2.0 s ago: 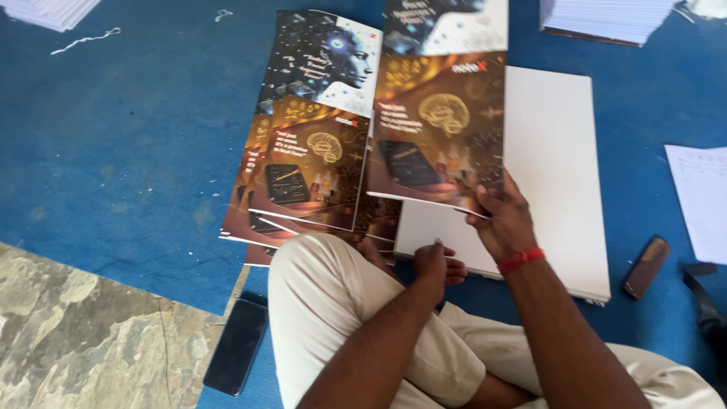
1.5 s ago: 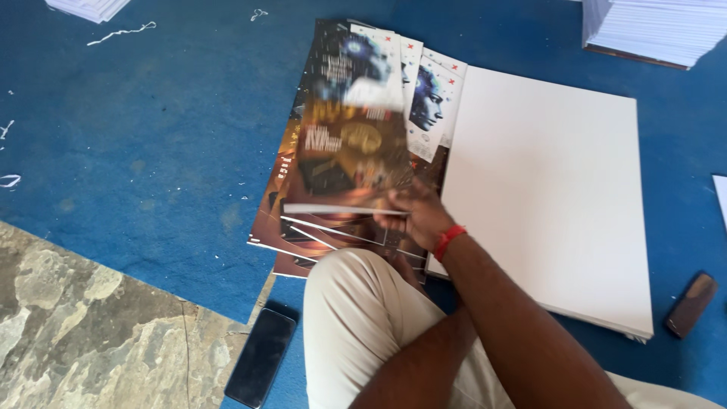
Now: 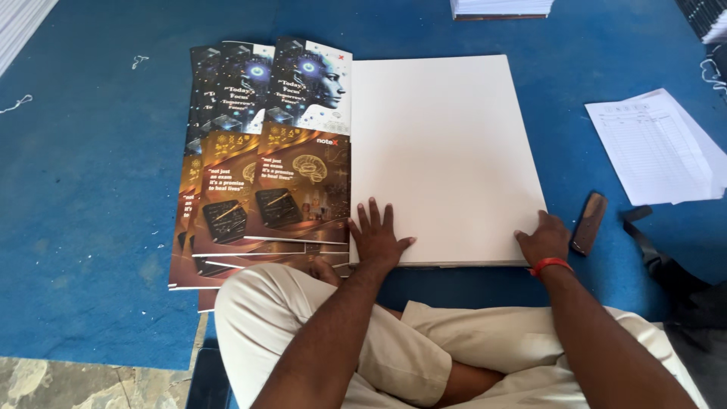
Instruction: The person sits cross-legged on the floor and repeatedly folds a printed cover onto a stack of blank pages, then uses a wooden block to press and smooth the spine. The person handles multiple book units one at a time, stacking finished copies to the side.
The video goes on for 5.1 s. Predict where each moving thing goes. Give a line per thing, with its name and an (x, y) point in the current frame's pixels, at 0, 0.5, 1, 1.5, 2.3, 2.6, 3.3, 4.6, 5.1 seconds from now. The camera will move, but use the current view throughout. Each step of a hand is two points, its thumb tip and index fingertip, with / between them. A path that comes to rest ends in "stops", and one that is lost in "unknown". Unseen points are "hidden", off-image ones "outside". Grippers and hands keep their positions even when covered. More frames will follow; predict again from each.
printed cover sheet with blank pages: (441, 156) (441, 156) (444, 153) (440, 154) (451, 157) (448, 153) (436, 140) (432, 161) (429, 160)
left hand: (414, 238)/(388, 203) (415, 240)/(389, 204) (415, 240)/(388, 205) (415, 241)/(391, 206) (425, 245)/(408, 209) (410, 214)/(405, 195) (439, 159)/(410, 132) (384, 164)/(378, 166) (389, 164)/(377, 163)
right hand: (515, 232)/(539, 211) (528, 229)/(550, 210) (536, 214)/(558, 208) (544, 206)/(557, 192) (526, 192)/(528, 169) (439, 201)/(442, 190) (402, 202)/(405, 185) (417, 162)/(428, 127) (415, 162)/(428, 127)

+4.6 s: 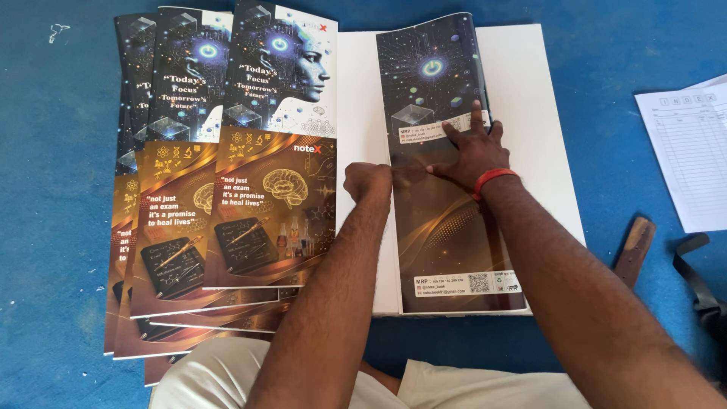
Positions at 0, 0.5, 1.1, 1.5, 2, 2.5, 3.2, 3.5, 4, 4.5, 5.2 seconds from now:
printed cover sheet with blank pages: (445, 161) (442, 161) (441, 159) (439, 155) (439, 153) stops
dark wooden block: (633, 253) (633, 253) (633, 253) (633, 253) (633, 253) (628, 207) (481, 133) (486, 140) (491, 153) (498, 176) (500, 205)
left hand: (385, 173)/(378, 174) (392, 173)/(377, 171) (415, 172)/(418, 168) (414, 177)/(412, 149) (408, 179)/(410, 148) (409, 176)/(410, 147) (409, 181)/(427, 147) (412, 184)/(426, 150) (409, 183)/(427, 150) stops
right hand: (429, 175)/(445, 125) (426, 175)/(444, 125) (426, 173)/(442, 124) (431, 169)/(443, 123) (566, 214)/(574, 187) (611, 220)/(625, 208) (486, 142)/(475, 127) (491, 145)/(480, 133) (503, 158)/(484, 148) (512, 179)/(492, 168) (515, 208)/(494, 196)

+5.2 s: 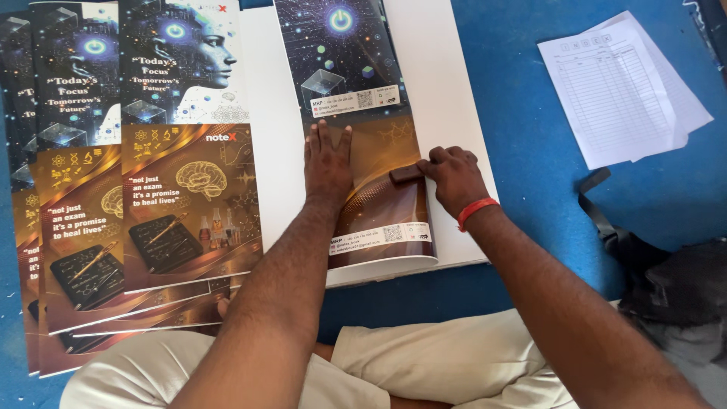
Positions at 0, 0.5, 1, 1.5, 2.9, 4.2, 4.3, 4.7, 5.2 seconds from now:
printed cover sheet with blank pages: (361, 123) (360, 119) (360, 123) (361, 126) (353, 154) (341, 171) stops
dark wooden block: (423, 170) (426, 185) (431, 207) (435, 229) (455, 251) (405, 179) (403, 174) (399, 159) (399, 137)
left hand: (339, 154)/(347, 126) (337, 157)/(346, 126) (374, 163)/(346, 127) (382, 175)/(345, 128) (370, 205)/(338, 155) (355, 222)/(328, 183) stops
right hand: (439, 172)/(419, 163) (443, 185)/(423, 176) (447, 201)/(427, 191) (451, 221)/(430, 209) (472, 241)/(451, 228) (401, 208)/(408, 173) (404, 202)/(408, 169) (416, 187)/(407, 153) (425, 165)/(410, 133)

